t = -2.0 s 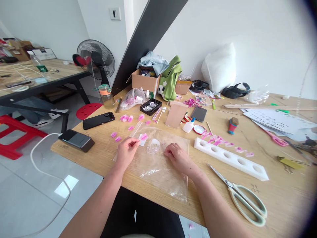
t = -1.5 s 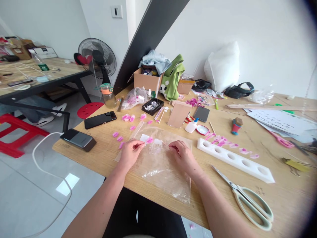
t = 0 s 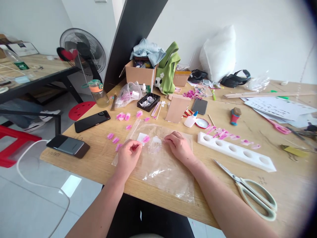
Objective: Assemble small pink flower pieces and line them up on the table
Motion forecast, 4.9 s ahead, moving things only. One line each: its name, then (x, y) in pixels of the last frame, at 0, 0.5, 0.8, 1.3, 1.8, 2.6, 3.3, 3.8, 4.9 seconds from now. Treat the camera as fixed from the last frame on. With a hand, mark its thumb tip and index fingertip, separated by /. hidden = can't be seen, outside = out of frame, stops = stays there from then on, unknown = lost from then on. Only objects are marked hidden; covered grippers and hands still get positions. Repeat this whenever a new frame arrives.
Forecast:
right hand: (168, 139)/(164, 142) (165, 141)/(162, 144) (166, 143)/(163, 146) (167, 142)/(164, 145) (168, 142)/(165, 145) (165, 145)/(162, 149) (168, 145)/(164, 149) (167, 143)/(164, 147) (169, 145)/(166, 149)

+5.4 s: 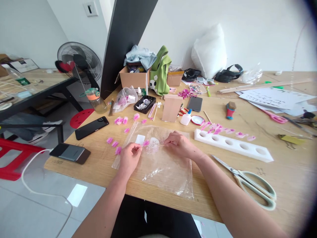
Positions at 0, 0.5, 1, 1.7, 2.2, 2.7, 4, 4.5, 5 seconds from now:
pink flower petal piece: (147, 143) (150, 144) (153, 143) (151, 144) stops
thin toothpick: (161, 145) (163, 138) (162, 137) (158, 143) (157, 144) stops
right hand: (169, 143)/(165, 146) (170, 139)/(167, 141) (170, 137)/(166, 140) (166, 141)/(163, 144) (163, 143)/(161, 146) stops

